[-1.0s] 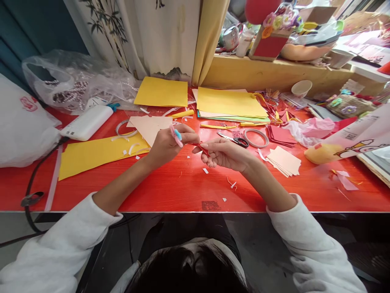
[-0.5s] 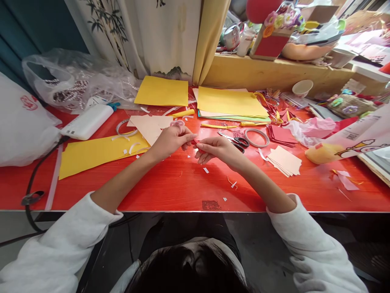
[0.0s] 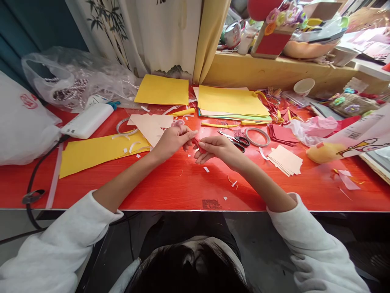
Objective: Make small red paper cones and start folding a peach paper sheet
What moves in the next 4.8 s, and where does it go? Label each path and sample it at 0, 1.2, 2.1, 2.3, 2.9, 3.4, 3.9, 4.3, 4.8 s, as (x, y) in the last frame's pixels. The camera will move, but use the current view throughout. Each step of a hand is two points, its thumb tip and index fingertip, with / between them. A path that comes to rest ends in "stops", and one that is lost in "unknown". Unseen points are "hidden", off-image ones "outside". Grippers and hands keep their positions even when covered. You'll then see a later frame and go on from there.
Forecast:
small pink and blue craft cutter: (179, 125) (181, 126) (184, 132) (182, 128) (180, 126) (180, 126) (181, 127) (180, 127) (183, 130)
small red paper cone: (196, 142) (199, 134) (202, 134) (202, 134) (206, 134) (203, 137) (202, 136) (201, 138) (200, 139)
left hand: (200, 132)/(192, 142) (201, 143)/(198, 141) (196, 138)/(199, 141) (199, 138)/(203, 133) (204, 136)/(202, 140) (204, 138)/(202, 139) (204, 140)/(204, 138) (203, 138)/(202, 140) (199, 138)/(199, 143)
right hand: (196, 143)/(195, 151) (199, 139)/(194, 145) (197, 138)/(202, 145) (199, 139)/(204, 141) (203, 139)/(203, 140) (201, 137)/(203, 141) (202, 134)/(204, 139) (202, 136)/(203, 141) (200, 136)/(205, 143)

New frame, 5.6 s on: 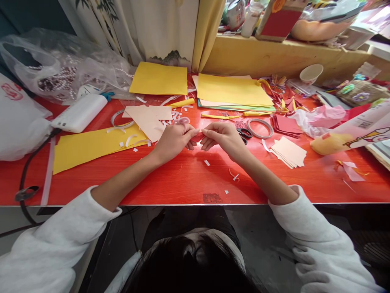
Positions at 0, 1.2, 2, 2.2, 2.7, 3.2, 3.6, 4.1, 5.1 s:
small pink and blue craft cutter: (183, 122) (181, 120) (183, 121) (178, 118) (176, 114) (176, 115) (177, 116) (174, 114) (177, 115)
small red paper cone: (200, 133) (201, 131) (203, 126) (201, 123) (197, 129) (195, 133) (197, 134) (198, 130) (200, 133)
left hand: (200, 131)/(197, 140) (202, 129)/(198, 138) (203, 132)/(200, 140) (202, 130)/(198, 136) (199, 122)/(193, 127) (201, 124)/(194, 135) (202, 130)/(197, 132) (200, 126)/(195, 129) (200, 128)/(194, 135)
right hand: (200, 130)/(205, 137) (203, 122)/(207, 135) (200, 126)/(204, 136) (200, 127)/(198, 132) (197, 131)/(196, 140) (194, 138)/(196, 147) (196, 136)/(194, 140) (201, 134)/(198, 129) (195, 139)/(196, 146)

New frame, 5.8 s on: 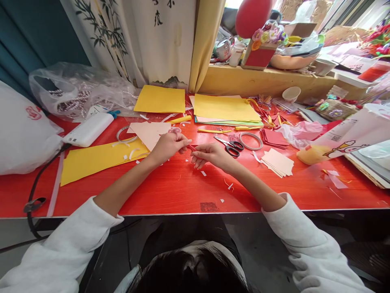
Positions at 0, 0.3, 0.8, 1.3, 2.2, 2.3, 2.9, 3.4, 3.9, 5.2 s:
left hand: (194, 141)/(187, 147) (194, 141)/(193, 142) (193, 135)/(190, 142) (195, 138)/(190, 145) (199, 147)/(191, 152) (199, 146)/(191, 152) (198, 144)/(189, 151) (199, 145)/(190, 151) (198, 149)/(192, 148) (197, 145)/(190, 153)
right hand: (190, 154)/(193, 158) (195, 150)/(195, 155) (193, 150)/(194, 155) (190, 151)/(194, 156) (189, 154)/(189, 160) (190, 151)/(188, 158) (193, 150)/(188, 157) (191, 155)/(187, 160) (196, 149)/(187, 154) (192, 151)/(188, 153)

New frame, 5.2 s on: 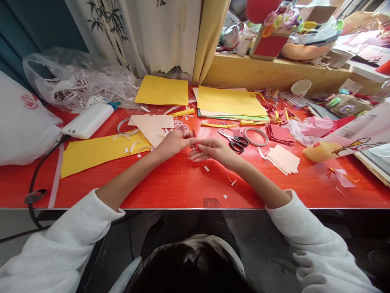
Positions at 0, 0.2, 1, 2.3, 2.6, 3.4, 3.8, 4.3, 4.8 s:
small red paper cone: (194, 138) (194, 139) (201, 140) (211, 140) (204, 148) stops
left hand: (201, 139)/(193, 147) (201, 140)/(192, 146) (200, 138)/(189, 147) (201, 137)/(199, 135) (196, 144)/(194, 147) (186, 137)/(187, 138) (188, 141)/(186, 143) (199, 138)/(198, 143) (200, 139)/(196, 143)
right hand: (195, 145)/(191, 147) (194, 148)/(190, 151) (191, 151)/(192, 157) (206, 139)/(207, 145) (211, 131)/(207, 134) (206, 140)/(202, 140) (207, 140)/(205, 140) (201, 141)/(200, 138) (200, 137)/(202, 143)

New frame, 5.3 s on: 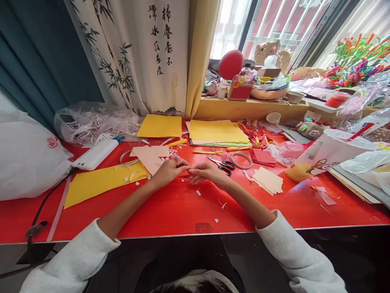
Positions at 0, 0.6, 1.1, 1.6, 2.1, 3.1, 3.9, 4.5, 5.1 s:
small pink and blue craft cutter: (177, 160) (178, 162) (181, 164) (184, 169) (183, 170) (180, 163) (171, 153) (163, 147) (166, 151)
thin roll of double-sided tape: (241, 160) (241, 160) (241, 160) (241, 160) (241, 160) (243, 161) (254, 141) (238, 137) (195, 156)
left hand: (190, 166)/(190, 169) (187, 166)/(187, 172) (188, 169)/(186, 172) (183, 172)/(186, 177) (180, 171)/(186, 176) (176, 167)/(182, 170) (177, 159)/(180, 158) (172, 152)/(172, 153) (186, 158)/(187, 154)
right hand: (188, 170)/(189, 175) (193, 172)/(193, 169) (193, 176)/(195, 174) (200, 170)/(194, 170) (202, 174)/(192, 173) (232, 160)/(238, 163) (247, 142)/(248, 141) (229, 143)/(228, 144) (193, 168)/(196, 170)

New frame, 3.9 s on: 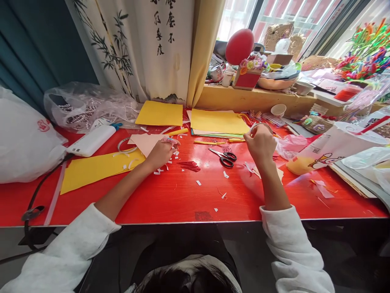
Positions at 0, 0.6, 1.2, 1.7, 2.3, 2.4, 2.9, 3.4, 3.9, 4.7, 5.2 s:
small pink and blue craft cutter: (171, 142) (163, 135) (167, 139) (168, 141) (189, 160) (190, 160) (190, 161) (190, 161) (175, 143) stops
small red paper cone: (189, 164) (189, 164) (189, 164) (189, 164) (195, 167) (195, 168) (195, 169) (194, 171) (188, 158) stops
thin roll of double-sided tape: (258, 132) (243, 127) (196, 145) (200, 148) (211, 154) (215, 153) (211, 154) (214, 165) (209, 174) (207, 179) (203, 176)
left hand: (177, 148)/(180, 147) (172, 141)/(172, 142) (188, 146)/(188, 143) (189, 147)/(188, 148) (195, 168)/(193, 169) (195, 168)/(193, 169) (195, 169)/(193, 171) (194, 171)/(194, 172) (195, 158)/(188, 156) (193, 152)/(189, 153) (193, 153)/(190, 155)
right hand: (250, 134)/(252, 132) (233, 133)/(232, 135) (194, 157)/(198, 159) (198, 150)/(192, 151) (212, 141)/(210, 144) (212, 139)/(211, 143) (208, 142)/(208, 147) (203, 152)/(205, 158) (202, 160)/(204, 166) (193, 160)/(197, 167) (191, 159)/(197, 167)

